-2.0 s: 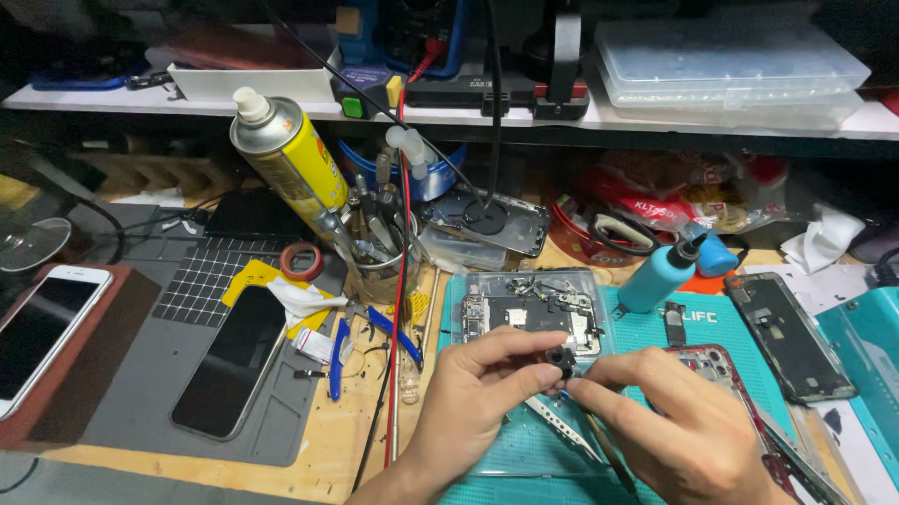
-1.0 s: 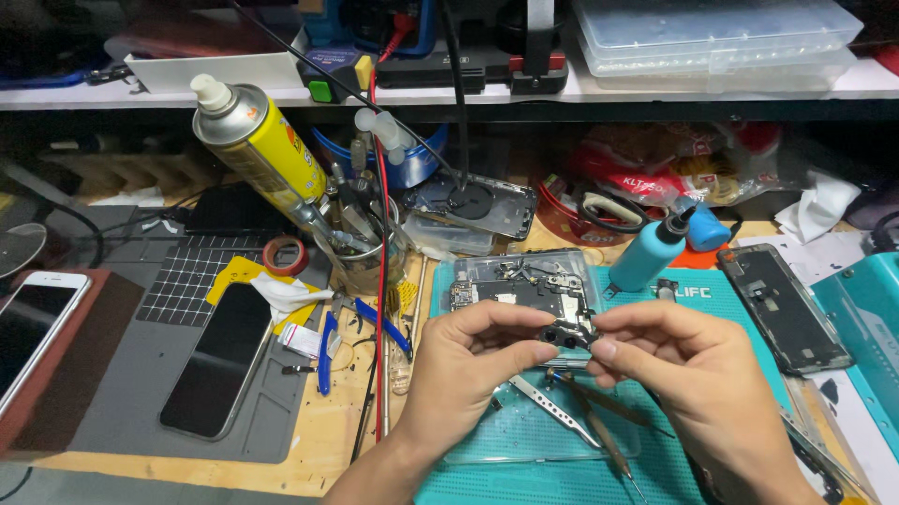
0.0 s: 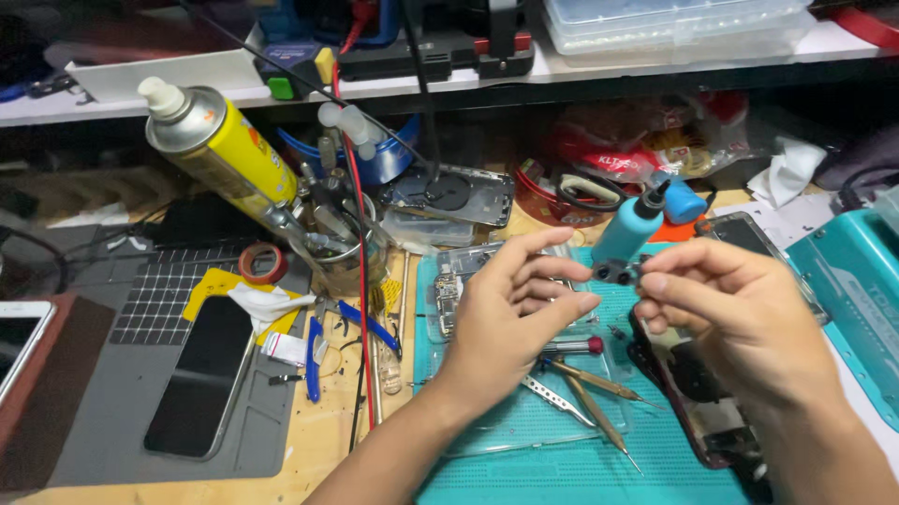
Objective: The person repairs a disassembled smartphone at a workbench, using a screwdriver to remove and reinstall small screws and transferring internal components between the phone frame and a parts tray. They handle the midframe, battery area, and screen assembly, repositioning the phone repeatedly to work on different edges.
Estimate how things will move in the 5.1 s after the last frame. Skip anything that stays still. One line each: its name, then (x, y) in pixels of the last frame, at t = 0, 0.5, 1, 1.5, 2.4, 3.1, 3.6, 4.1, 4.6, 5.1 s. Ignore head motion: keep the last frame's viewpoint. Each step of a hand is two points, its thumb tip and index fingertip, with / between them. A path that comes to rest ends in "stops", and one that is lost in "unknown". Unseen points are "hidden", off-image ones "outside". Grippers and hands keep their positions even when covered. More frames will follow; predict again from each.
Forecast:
small black dual-lens camera module: (617, 271) (743, 312) (748, 316) (648, 282) (548, 317) (521, 319) (521, 321) (516, 328) (518, 326) (526, 330)
red phone housing frame: (698, 389) (692, 379) (691, 383) (650, 358) (584, 356) (575, 342) (574, 344) (569, 348) (559, 350) (561, 354)
left hand: (583, 299)/(574, 245) (663, 296)/(657, 279) (657, 298)/(651, 291) (570, 290)/(577, 287) (496, 345)/(519, 302) (501, 343)/(523, 293) (505, 346)/(525, 296) (508, 352)/(524, 299) (514, 341)/(524, 304) (513, 343)/(521, 302)
right hand: (662, 280)/(654, 268) (790, 333)/(782, 310) (797, 332)/(788, 318) (694, 286)/(677, 274) (582, 332)/(574, 319) (568, 322)/(561, 317) (568, 328)/(560, 322) (554, 326)/(552, 312) (544, 319)/(549, 313) (560, 328)/(571, 320)

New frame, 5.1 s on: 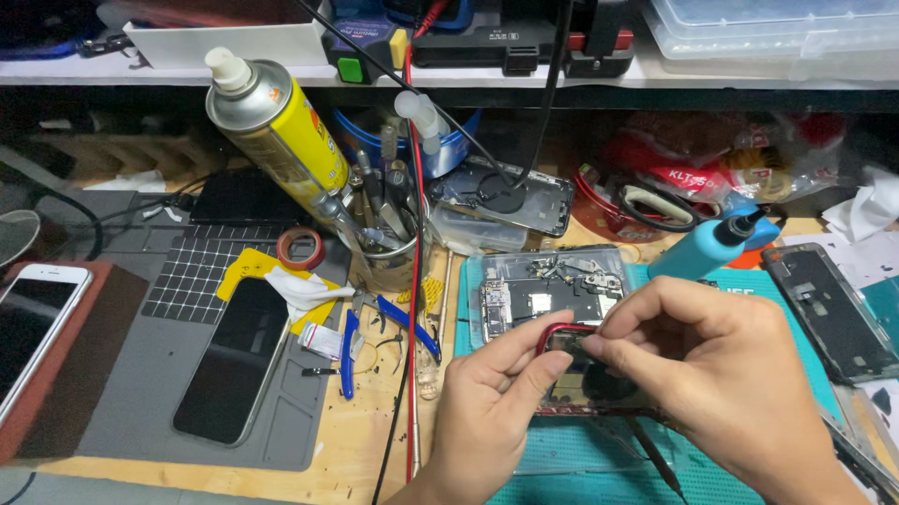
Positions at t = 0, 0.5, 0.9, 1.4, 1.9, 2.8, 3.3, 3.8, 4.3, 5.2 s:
small black dual-lens camera module: (569, 345) (568, 348) (562, 349) (561, 343) (562, 352) (541, 335) (548, 325) (550, 327) (546, 322) (552, 329)
red phone housing frame: (611, 379) (599, 380) (594, 377) (604, 381) (598, 388) (585, 381) (582, 396) stops
left hand: (559, 360)/(569, 317) (556, 360)/(563, 319) (541, 348)/(559, 319) (531, 325)/(556, 307) (551, 354)/(556, 327) (515, 320)/(552, 330) (529, 306)/(561, 319) (536, 311)/(562, 319) (516, 302)/(557, 321) (534, 313)/(562, 324)
right hand: (607, 347)/(619, 340) (603, 351)/(618, 349) (582, 346)/(607, 332) (606, 346)/(599, 324) (608, 357)/(598, 332) (598, 365)/(579, 318) (610, 381)/(568, 321) (599, 369)/(568, 320) (595, 363)/(573, 323) (596, 362)/(570, 326)

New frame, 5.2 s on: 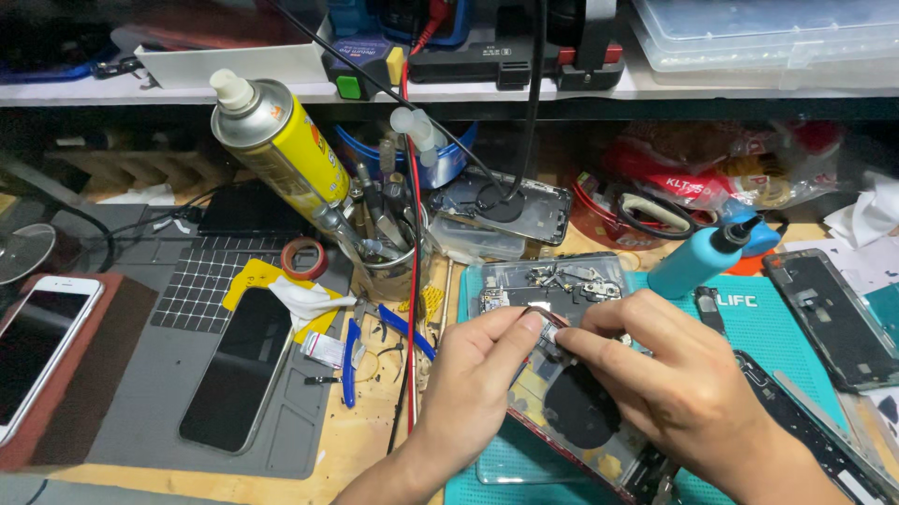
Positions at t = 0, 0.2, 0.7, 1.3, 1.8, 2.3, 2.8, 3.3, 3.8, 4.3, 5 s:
small black dual-lens camera module: (551, 337) (546, 338) (547, 340) (543, 354) (543, 353) (544, 357) (543, 359) (544, 289) (551, 294) stops
red phone housing frame: (582, 405) (580, 407) (579, 398) (567, 399) (567, 409) (564, 410) (566, 415) (545, 374) (553, 385) (553, 387) (564, 389)
left hand: (532, 321)/(561, 332) (532, 323)/(559, 337) (530, 319)/(559, 321) (528, 335)/(551, 327) (533, 340)/(548, 328) (534, 343)/(551, 332) (535, 339)/(549, 330) (502, 294)/(530, 281) (525, 318)/(542, 265) (522, 330)/(540, 270) (535, 331)/(547, 268)
right hand: (595, 369)/(568, 333) (601, 383)/(559, 331) (615, 374)/(592, 314) (561, 359)/(558, 344) (562, 360)/(554, 356) (560, 366)/(556, 358) (557, 366)/(555, 365) (574, 350)/(577, 275) (571, 350)/(568, 309) (585, 320)/(585, 299) (575, 330)/(572, 302)

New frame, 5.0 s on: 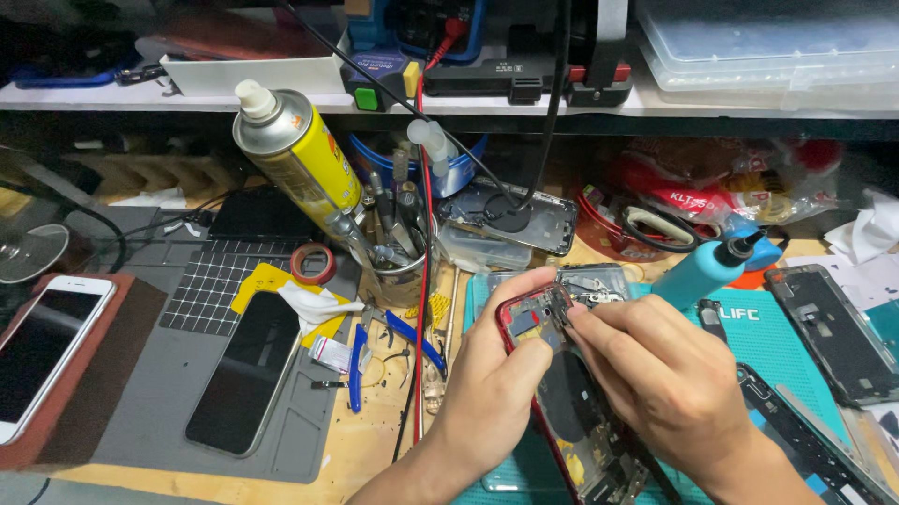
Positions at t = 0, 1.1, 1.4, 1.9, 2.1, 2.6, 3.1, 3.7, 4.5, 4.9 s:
small black dual-lens camera module: (560, 303) (557, 304) (579, 308) (586, 313) (587, 313) (577, 307) (573, 324) (562, 332) (567, 331) (570, 332)
red phone housing frame: (569, 397) (571, 402) (572, 404) (572, 412) (577, 414) (584, 409) (580, 406) (564, 403) (557, 413) (555, 419)
right hand: (581, 339)/(578, 310) (583, 341)/(574, 316) (604, 331)/(604, 305) (611, 344)/(609, 313) (608, 342)/(605, 310) (601, 343)/(600, 311) (597, 347)/(592, 318) (582, 342)/(582, 331) (590, 358)/(594, 339) (589, 347)/(591, 325)

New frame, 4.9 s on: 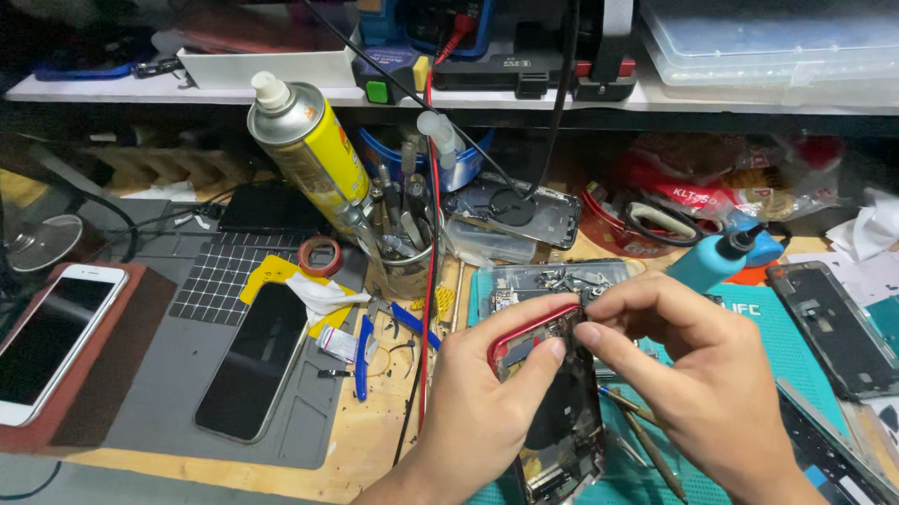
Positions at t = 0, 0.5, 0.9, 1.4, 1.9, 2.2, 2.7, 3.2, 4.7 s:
small black dual-lens camera module: (573, 324) (568, 335) (568, 334) (553, 306) (557, 303) (560, 305) (583, 323) (555, 306) (553, 323)
red phone housing frame: (558, 407) (554, 414) (551, 414) (537, 394) (544, 394) (544, 397) (539, 392) (543, 396) (536, 394)
left hand: (559, 345)/(570, 302) (560, 352)/(562, 299) (564, 352)/(572, 304) (536, 324)/(544, 280) (541, 320)/(551, 277) (544, 323)/(552, 279) (538, 317)/(548, 278) (540, 317)/(553, 277) (548, 308)/(554, 294)
right hand: (591, 338)/(594, 317) (582, 330)/(573, 312) (593, 327)/(579, 313) (562, 376)/(571, 310) (576, 350)/(573, 318) (583, 351)/(582, 320) (601, 340)/(609, 315) (582, 348)/(583, 317) (561, 371)/(570, 333)

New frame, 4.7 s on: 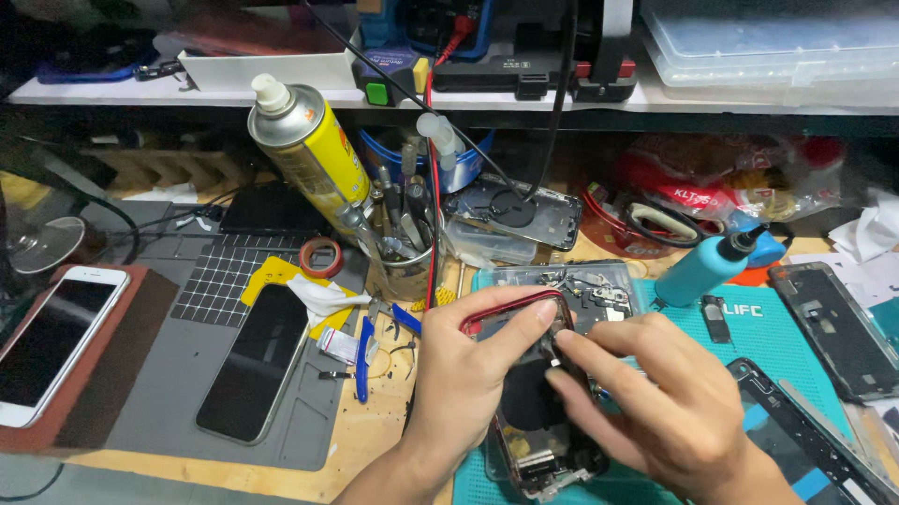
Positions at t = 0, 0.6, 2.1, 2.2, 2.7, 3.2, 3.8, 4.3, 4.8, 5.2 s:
small black dual-lens camera module: (553, 324) (560, 351) (578, 295) (576, 296) (573, 302) (572, 303) (575, 314) (570, 309) (608, 295) (593, 302)
red phone housing frame: (537, 396) (541, 409) (570, 398) (570, 396) (564, 394) (566, 394) (555, 389) (560, 384) (467, 366) (478, 349)
left hand: (549, 309)/(554, 295) (549, 331)/(560, 318) (541, 299)/(565, 291) (542, 298)/(569, 289) (542, 296)/(574, 286) (546, 294)/(574, 283) (566, 307)/(576, 291) (551, 295)/(571, 290) (424, 277)/(452, 267) (419, 279)/(447, 263)
right hand: (562, 372)/(571, 335) (589, 376)/(580, 348) (595, 332)/(599, 303) (592, 334)/(596, 306) (599, 341)/(594, 313) (597, 343)/(596, 317) (599, 361)/(589, 326) (590, 351)/(590, 315) (631, 306)/(628, 293) (612, 302)/(614, 286)

